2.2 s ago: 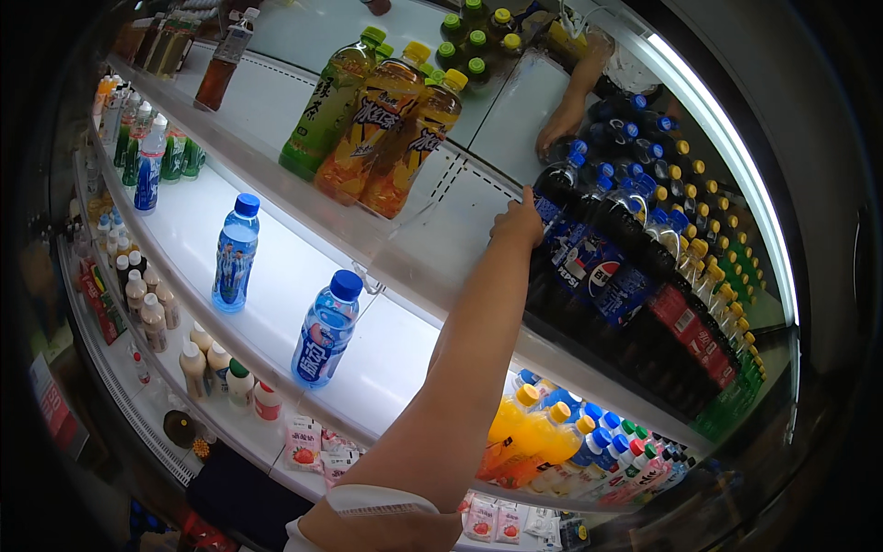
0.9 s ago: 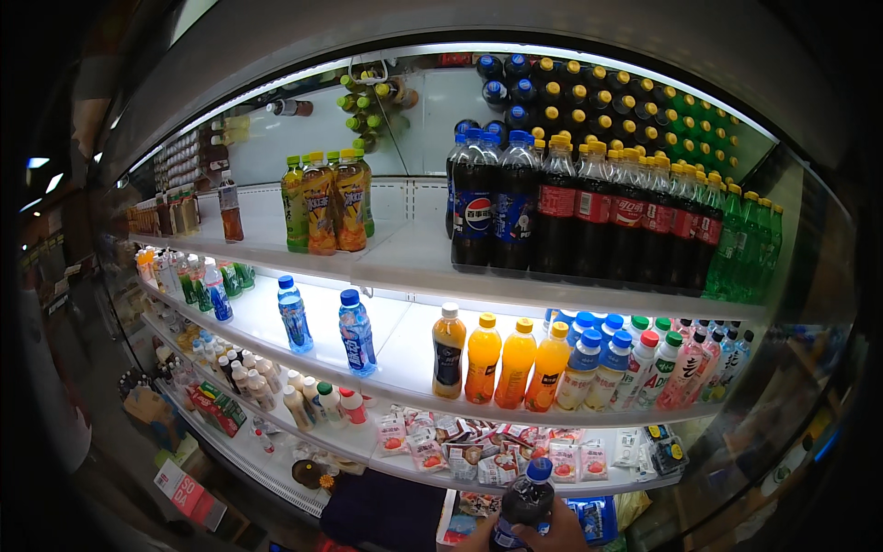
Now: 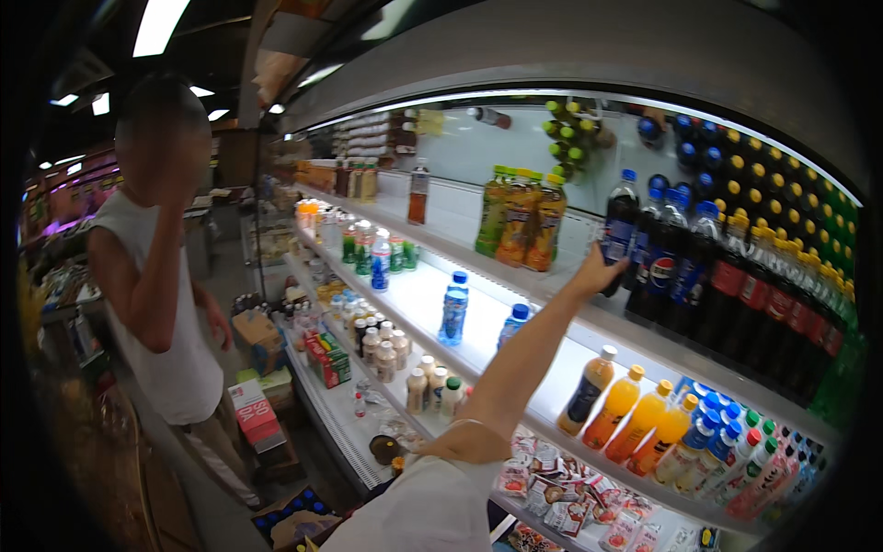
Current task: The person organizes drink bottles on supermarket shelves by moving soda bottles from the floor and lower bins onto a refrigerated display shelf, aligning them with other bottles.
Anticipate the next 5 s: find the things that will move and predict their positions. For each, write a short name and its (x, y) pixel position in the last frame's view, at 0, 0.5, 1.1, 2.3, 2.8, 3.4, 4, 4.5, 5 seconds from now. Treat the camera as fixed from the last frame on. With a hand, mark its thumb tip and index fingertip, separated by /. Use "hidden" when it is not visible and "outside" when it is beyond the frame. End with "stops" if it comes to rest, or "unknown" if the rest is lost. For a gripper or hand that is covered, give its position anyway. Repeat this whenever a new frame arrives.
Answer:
left hand: (625, 260)/(601, 243) (635, 282)/(602, 253) (622, 278)/(605, 258) (504, 478)/(516, 464) (493, 506)/(507, 498) (463, 537)/(476, 531) (396, 526)/(411, 530) (395, 529)/(407, 532) (399, 535)/(411, 538)
right hand: outside outside outside outside outside (681, 537)/(704, 514) outside/(675, 548) outside/(675, 551) outside

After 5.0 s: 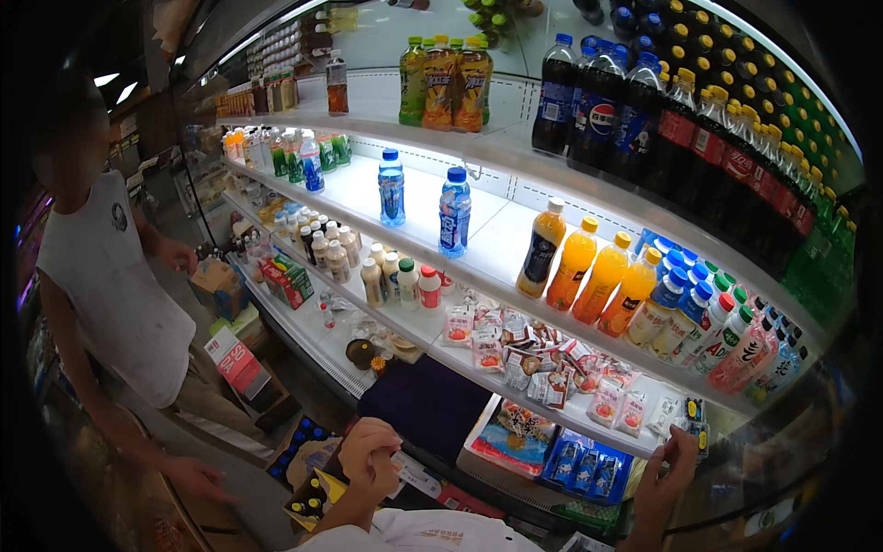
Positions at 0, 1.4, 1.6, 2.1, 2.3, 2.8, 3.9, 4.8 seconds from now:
Coca-Cola bottle with yellow cap: (705, 153) (705, 153) (705, 153) (707, 155) (705, 156) (743, 151) (441, 386) (483, 414)
Coca-Cola bottle with yellow cap: (673, 137) (673, 137) (673, 137) (673, 137) (673, 137) (673, 137) (669, 141) (550, 403)
left hand: (382, 438)/(395, 438) (404, 443)/(412, 438) (405, 432)/(416, 430) (422, 419)/(432, 419) (423, 415)/(434, 414) (489, 351)/(493, 333) (458, 376)/(463, 350) (461, 377)/(516, 413)
right hand: (663, 454)/(673, 433) (682, 68)/(691, 64) (670, 68)/(680, 75) (698, 82)/(702, 83) (701, 81)/(706, 82) (744, 44)/(744, 42) (674, 85)/(692, 93) (573, 333)/(568, 326)

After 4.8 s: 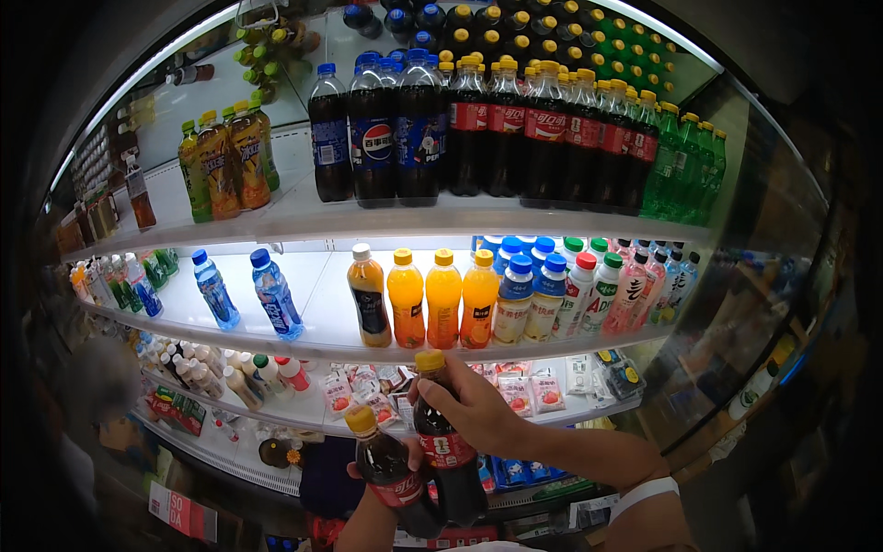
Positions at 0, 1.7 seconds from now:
Coca-Cola bottle with yellow cap: (395, 479) outside
Coca-Cola bottle with yellow cap: (447, 444) outside
left hand: (345, 466)/(418, 473) outside
right hand: (422, 384)/(417, 375) outside

